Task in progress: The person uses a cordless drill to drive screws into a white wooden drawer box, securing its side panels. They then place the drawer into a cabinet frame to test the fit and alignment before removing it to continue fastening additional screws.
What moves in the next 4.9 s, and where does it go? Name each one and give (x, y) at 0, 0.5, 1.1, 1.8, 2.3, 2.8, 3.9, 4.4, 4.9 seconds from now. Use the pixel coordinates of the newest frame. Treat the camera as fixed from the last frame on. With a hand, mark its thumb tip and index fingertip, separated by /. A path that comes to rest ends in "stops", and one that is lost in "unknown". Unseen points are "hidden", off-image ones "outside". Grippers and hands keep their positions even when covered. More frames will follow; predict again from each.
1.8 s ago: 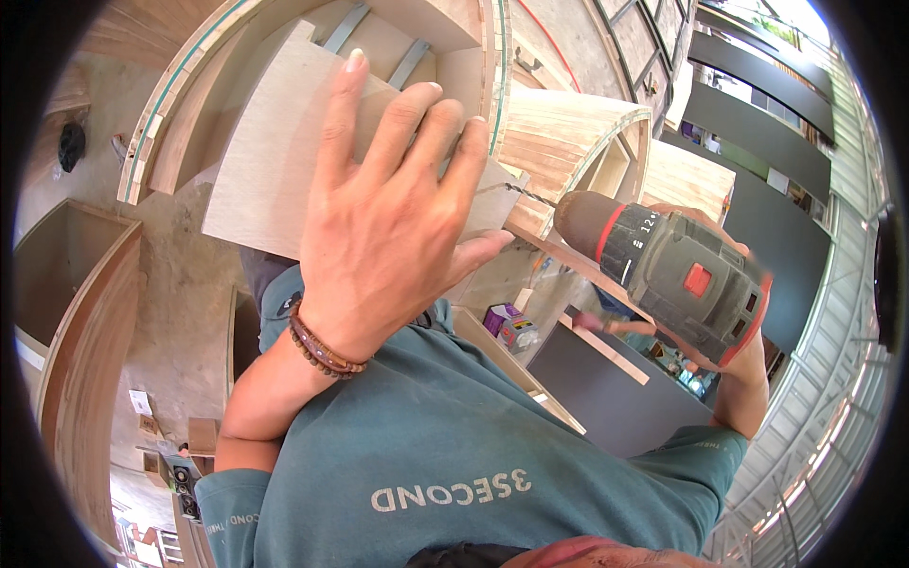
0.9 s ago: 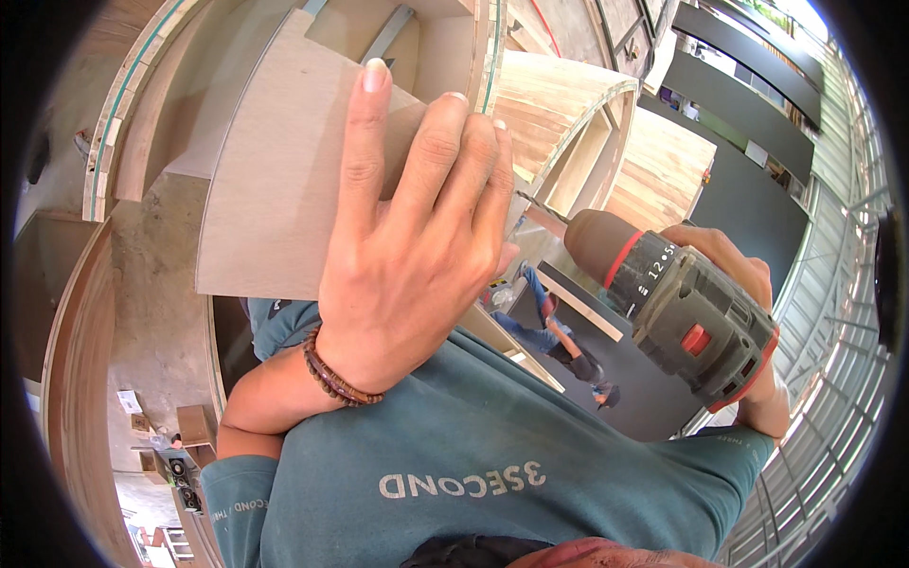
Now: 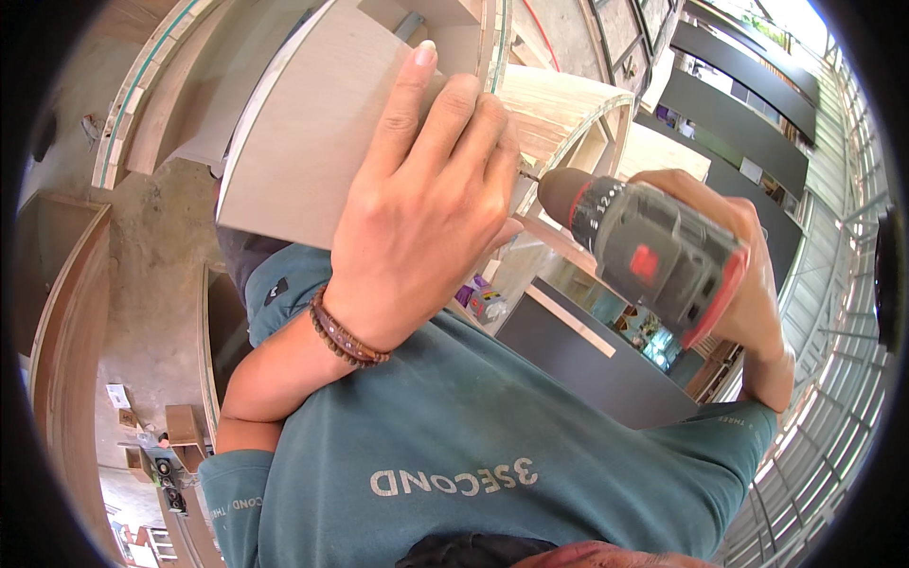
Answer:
grey and red cordless drill: (650, 248) (654, 227) (651, 177) (648, 146) (641, 144) (619, 113) (628, 101) (645, 143) (640, 173)
pale wooden drawer box: (334, 135) (335, 118) (333, 103) (335, 107) (334, 107) (332, 113) (321, 119) (313, 127) (311, 121)
left hand: (485, 219)/(498, 120) (490, 193)/(503, 104) (498, 185)/(493, 99) (505, 186)/(495, 96) (497, 172)/(492, 88) (499, 169)/(492, 88) (500, 180)/(477, 96) (513, 183)/(485, 85) (504, 181)/(511, 75)
right hand: (632, 275)/(636, 196) (635, 267)/(634, 188) (658, 228)/(645, 128) (684, 185)/(680, 109) (667, 185)/(659, 121) (676, 158)/(640, 70) (677, 158)/(650, 61) (673, 185)/(670, 108) (648, 217)/(672, 149)

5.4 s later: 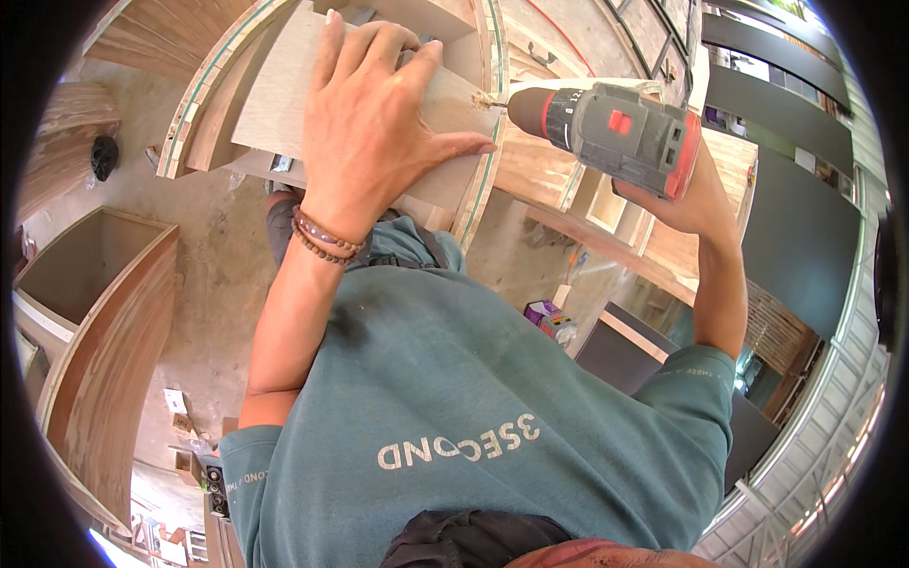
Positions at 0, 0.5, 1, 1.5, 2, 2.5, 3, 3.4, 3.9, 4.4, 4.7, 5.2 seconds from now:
grey and red cordless drill: (616, 133) (609, 164) (563, 75) (583, 113) (597, 130) (604, 150) (589, 152) (654, 181) (627, 217) (557, 55) (546, 28) (555, 15)
pale wooden drawer box: (362, 114) (367, 110) (371, 110) (372, 115) (380, 117) (387, 115) (372, 114) (375, 111) (394, 111) (376, 110) (355, 107) (342, 93)
left hand: (477, 133)/(440, 46) (478, 133)/(441, 45) (485, 129)/(445, 51) (493, 133)/(455, 46) (488, 135)/(450, 48) (479, 135)/(444, 46) (467, 135)/(432, 47) (479, 133)/(438, 46) (400, 92)/(339, 26) (341, 85)/(295, 45) (346, 93)/(303, 49) (346, 98)/(305, 46)
right hand: (621, 186)/(634, 108) (602, 213)/(596, 134) (600, 111)/(567, 20) (605, 152)/(584, 63) (614, 173)/(593, 86) (590, 202)/(621, 133) (572, 201)/(609, 131) (617, 216)/(648, 163) (596, 241)/(614, 193) (552, 122)/(579, 24) (552, 96)/outside (599, 81)/outside

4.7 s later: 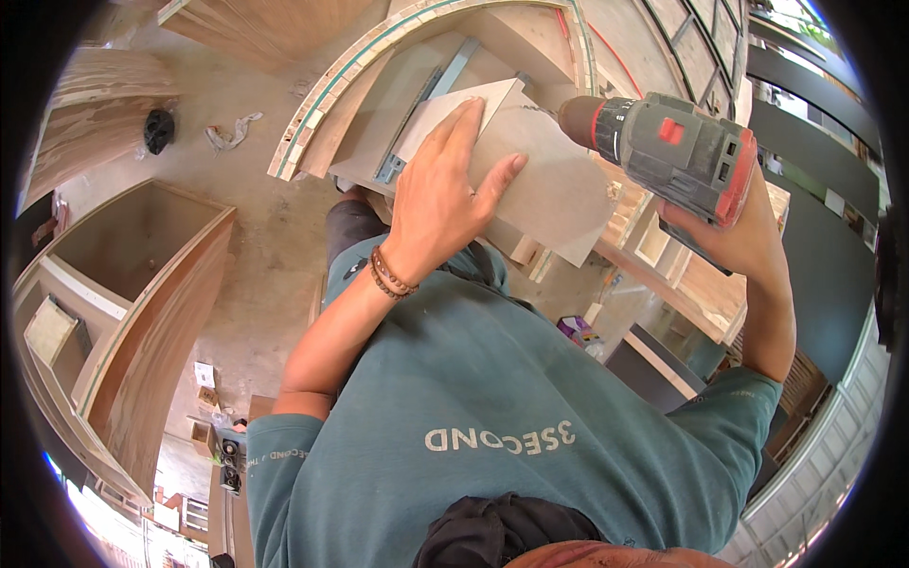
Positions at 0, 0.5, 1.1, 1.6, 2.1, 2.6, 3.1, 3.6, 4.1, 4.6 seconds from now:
grey and red cordless drill: (668, 153) (678, 151) (680, 154) (689, 179) (650, 170) (652, 165) (660, 171) (652, 182) (635, 168) (638, 162)
pale wooden drawer box: (523, 177) (515, 164) (493, 143) (489, 136) (492, 137) (502, 148) (508, 160) (519, 173) (529, 184) (541, 182)
left hand: (518, 164)/(473, 105) (518, 169)/(477, 105) (500, 183)/(493, 109) (501, 186)/(497, 116) (496, 188)/(492, 116) (497, 181)/(495, 117) (489, 179)/(504, 135) (478, 172)/(485, 131) (487, 174)/(477, 115) (515, 155)/(476, 104)
right hand: (663, 208)/(693, 128) (694, 208)/(704, 120) (665, 204)/(653, 124) (660, 185)/(651, 131) (637, 176)/(632, 124) (644, 198)/(629, 119) (652, 204)/(635, 123) (646, 202)/(624, 128) (635, 195)/(619, 121) (636, 195)/(625, 117)

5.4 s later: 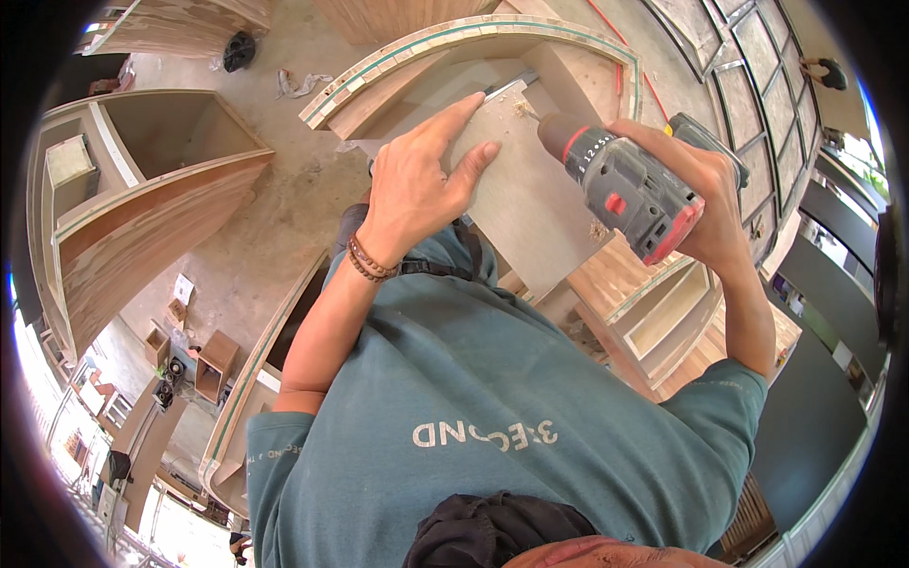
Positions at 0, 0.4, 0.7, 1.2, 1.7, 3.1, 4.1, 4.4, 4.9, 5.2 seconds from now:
grey and red cordless drill: (629, 185) (637, 200) (629, 190) (699, 228) (679, 200) (675, 169) (641, 156) (656, 149) (619, 62) (602, 39)
pale wooden drawer box: (523, 192) (523, 192) (525, 193) (528, 191) (522, 179) (486, 144) (488, 142) (478, 145) (474, 153) (474, 155)
left hand: (500, 150)/(480, 102) (502, 152)/(479, 104) (504, 151)/(481, 103) (504, 156)/(511, 98) (501, 186)/(515, 128) (498, 203)/(486, 121) (499, 196)/(489, 122) (500, 190)/(495, 122) stops
right hand: (629, 213)/(616, 131) (628, 217)/(619, 143) (621, 206)/(611, 136) (670, 235)/(681, 162) (657, 242)/(664, 135) (647, 182)/(643, 116) (624, 167)/(621, 110) (636, 179)/(628, 104) (653, 98)/(620, 18) (649, 71)/(613, 10)

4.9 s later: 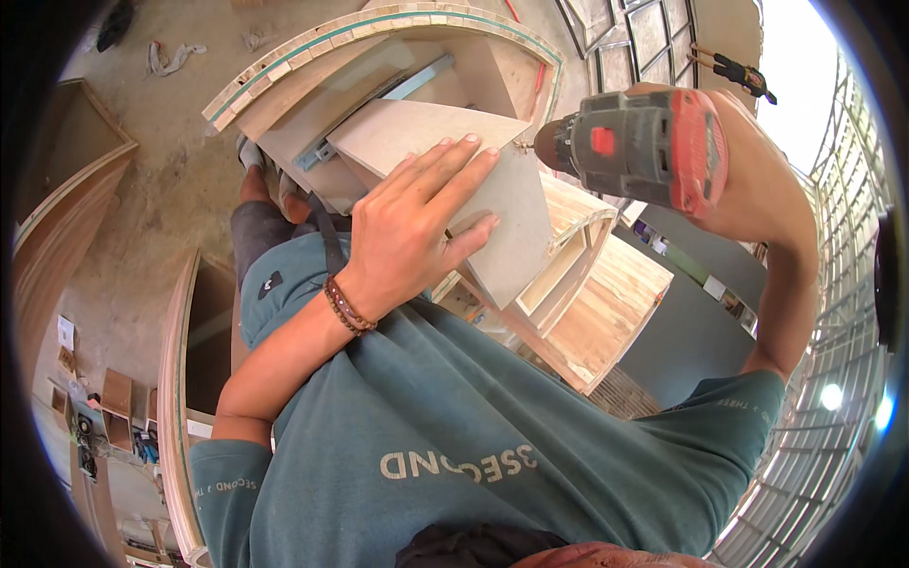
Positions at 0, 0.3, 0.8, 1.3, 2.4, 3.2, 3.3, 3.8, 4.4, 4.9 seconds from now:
grey and red cordless drill: (639, 146) (633, 120) (631, 110) (636, 147) (638, 202) (608, 243) (601, 245) (610, 224) (620, 191) (603, 223)
pale wooden drawer box: (457, 185) (457, 186) (455, 183) (456, 180) (476, 191) (490, 210) (492, 213) (500, 217) (500, 220) (506, 226)
left hand: (482, 218)/(491, 153) (484, 217)/(494, 154) (488, 220)/(495, 156) (488, 215)/(503, 154) (474, 212)/(492, 151) (474, 201)/(489, 143) (474, 200)/(488, 142) (481, 200)/(492, 142) stops
right hand: (659, 188)/(655, 108) (666, 169)/(651, 98) (660, 175)/(641, 95) (656, 178)/(654, 125) (622, 236)/(628, 165) (589, 258)/(604, 197) (581, 256)/(598, 197) (592, 254)/(607, 188) (616, 216)/(624, 164) (577, 245)/(606, 180)

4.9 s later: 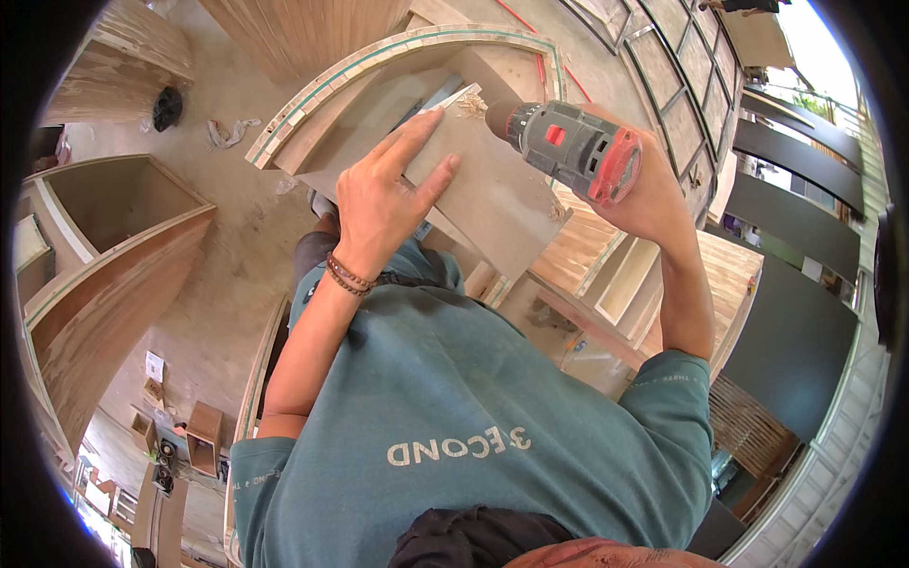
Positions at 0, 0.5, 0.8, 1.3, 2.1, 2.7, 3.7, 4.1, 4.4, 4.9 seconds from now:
grey and red cordless drill: (571, 148) (665, 251) (617, 294) (596, 313) (587, 118) (543, 49) (486, 9) stops
pale wooden drawer box: (483, 185) (477, 184) (458, 199) (444, 223) (376, 141) (316, 147) (179, 61) (84, 106) (120, 101) (363, 284)
left hand: (456, 163)/(438, 114) (420, 191)/(369, 125) (383, 226)/(352, 155) (381, 181)/(377, 138) (316, 171)/(306, 153) (253, 200)/(250, 188) (198, 154)/(234, 152) (138, 195)/(162, 172) (104, 176)/(143, 134) (246, 177)/(263, 155)
right hand: (571, 190)/(563, 109) (639, 252)/(662, 227) (602, 289)/(617, 279) (584, 316)/(603, 307) (577, 115)/(594, 111) (531, 49)/(550, 50) unknown

